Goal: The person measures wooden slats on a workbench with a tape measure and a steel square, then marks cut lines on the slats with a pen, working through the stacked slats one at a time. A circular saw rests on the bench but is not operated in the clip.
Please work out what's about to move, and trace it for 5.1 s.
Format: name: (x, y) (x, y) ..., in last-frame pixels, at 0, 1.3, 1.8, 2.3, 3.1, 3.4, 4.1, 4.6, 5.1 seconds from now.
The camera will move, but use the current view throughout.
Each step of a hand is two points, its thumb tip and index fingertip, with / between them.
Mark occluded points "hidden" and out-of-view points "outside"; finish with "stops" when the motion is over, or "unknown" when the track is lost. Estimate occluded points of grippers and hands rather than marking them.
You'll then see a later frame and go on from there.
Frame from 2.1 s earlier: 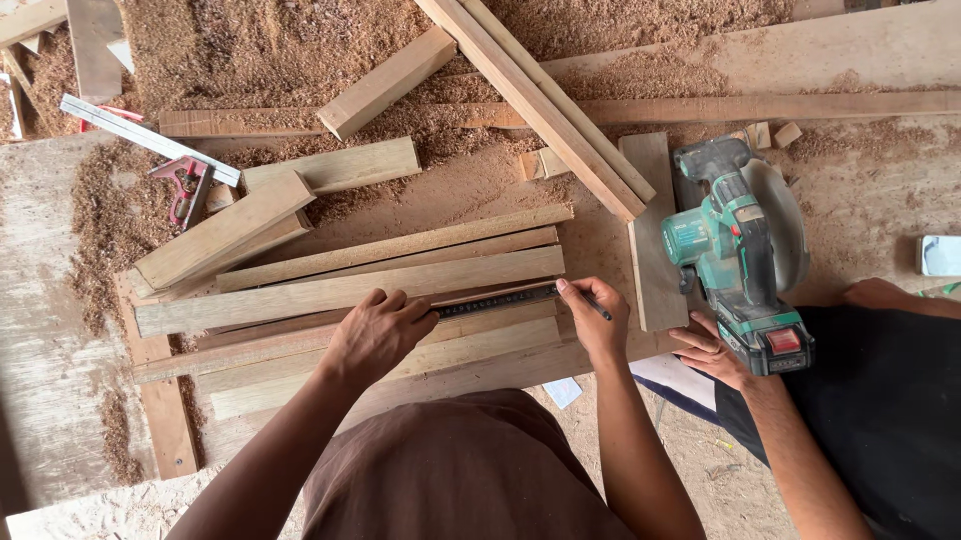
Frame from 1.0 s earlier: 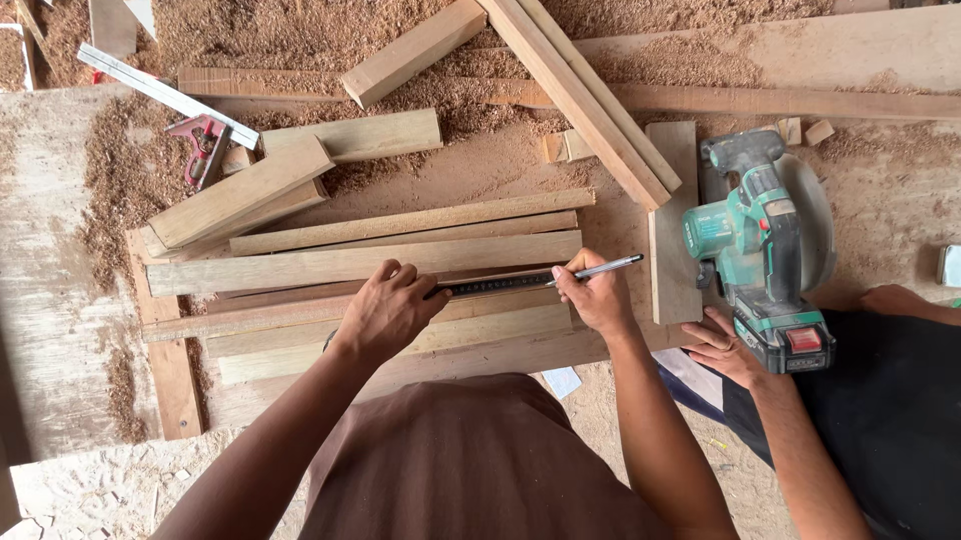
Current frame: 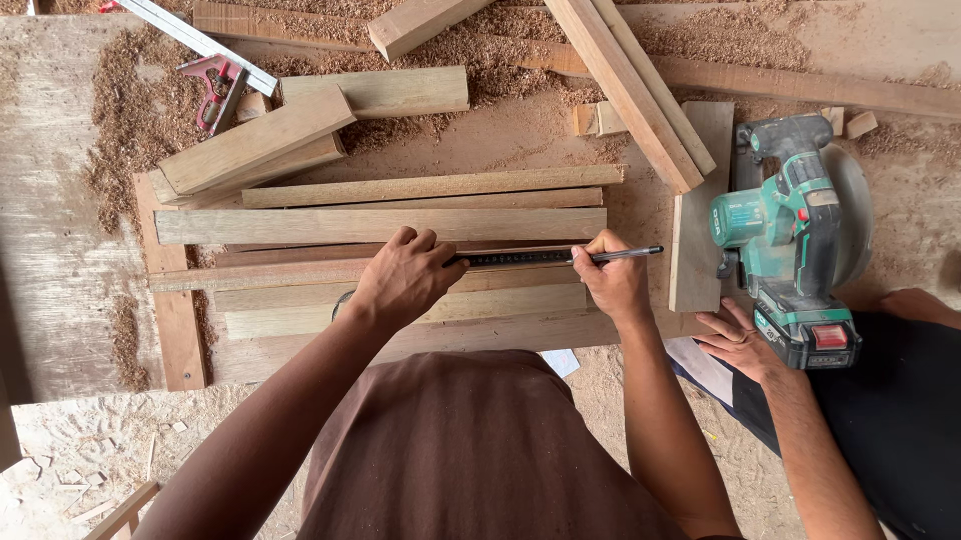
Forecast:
tape measure with black blade: (493, 260) (494, 261) (494, 262) (494, 262) (498, 262) (509, 249) (478, 226) (474, 216) (336, 243)
silver and black pen: (616, 255) (626, 243) (622, 234) (619, 236) (650, 244) (683, 280) (633, 262) (658, 273) (538, 267)
left hand: (446, 275)/(463, 261) (439, 278)/(464, 261) (445, 276)/(460, 263) (443, 276)/(458, 262) (441, 274)/(459, 262) (437, 274)/(457, 257) (427, 260)/(436, 251) (422, 256)/(430, 245) (340, 283)/(330, 268)
right hand: (572, 248)/(586, 260) (579, 231)/(589, 246) (575, 229)/(585, 245) (574, 230)/(585, 246) (608, 224)/(612, 239) (648, 245)/(645, 258) (588, 245)/(597, 259) (629, 243)/(625, 242) (515, 269)/(521, 236)

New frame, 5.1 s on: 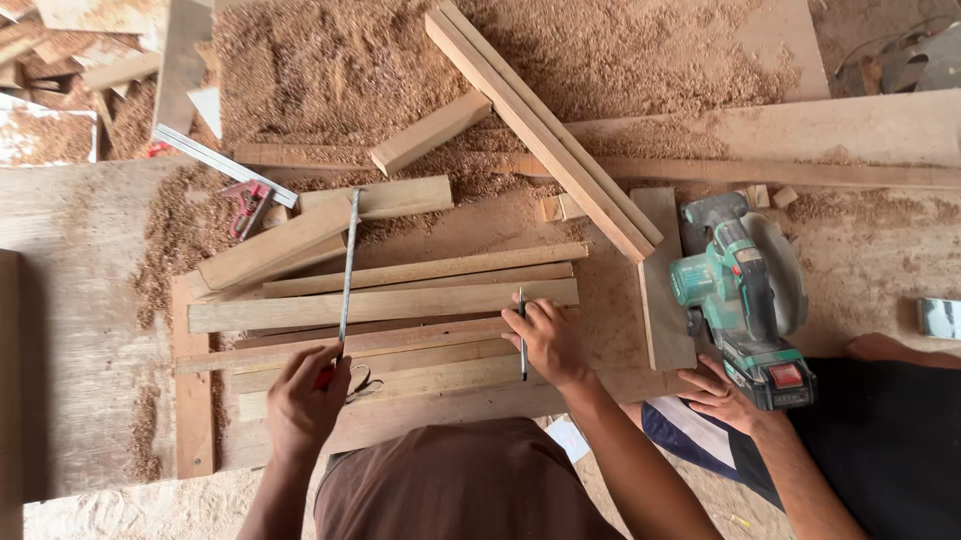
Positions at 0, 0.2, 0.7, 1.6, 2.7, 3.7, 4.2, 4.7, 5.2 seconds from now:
tape measure with black blade: (342, 322) (323, 336) (409, 335) (419, 329) (473, 345) (501, 335) stops
silver and black pen: (522, 334) (532, 336) (627, 224) (620, 206) (611, 347) (607, 349) (614, 343) (621, 351) (603, 328)
narrow reddish-tan wooden slat: (368, 342) (359, 343) (550, 83) (560, 80) (591, 122) stops
left hand: (345, 357)/(337, 344) (337, 378)/(326, 366) (386, 389)/(384, 372) (389, 381)/(390, 365) (421, 375)/(433, 360) (453, 349)/(461, 341) stops
right hand: (502, 338)/(504, 308) (508, 337)/(514, 312) (609, 196)/(632, 183) (591, 198)/(611, 169) (587, 316)/(591, 302) (582, 317)/(590, 319) (581, 317)/(588, 332) (603, 314)/(603, 311) (564, 322)/(567, 322)

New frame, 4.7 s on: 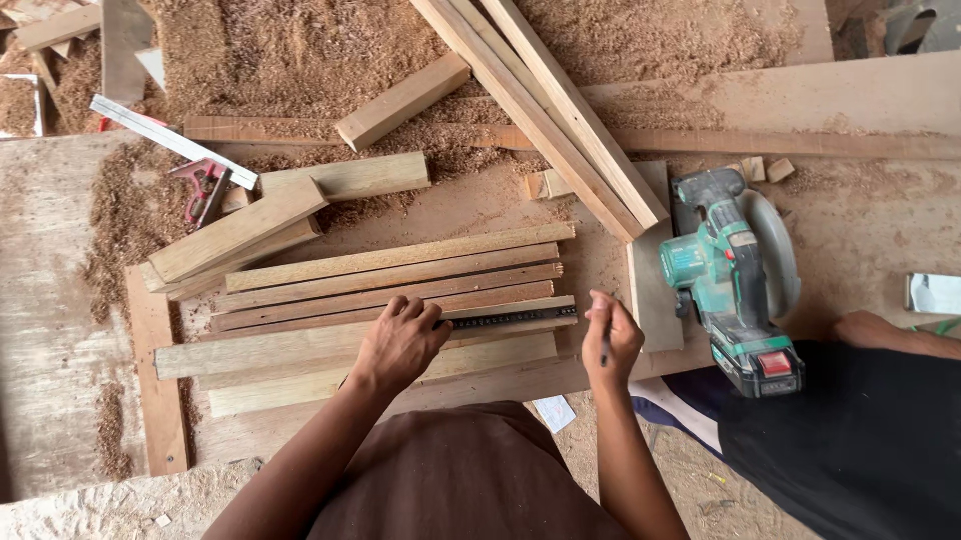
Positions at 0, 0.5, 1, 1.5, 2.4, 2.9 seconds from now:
silver and black pen: (607, 336) (588, 312) (590, 311) (585, 311) (592, 304) (589, 302)
right hand: (589, 298)/(589, 295) (549, 307)/(552, 306) (548, 308)/(562, 320) (545, 309)/(558, 320) (548, 294)/(555, 306) (547, 295)/(554, 307)

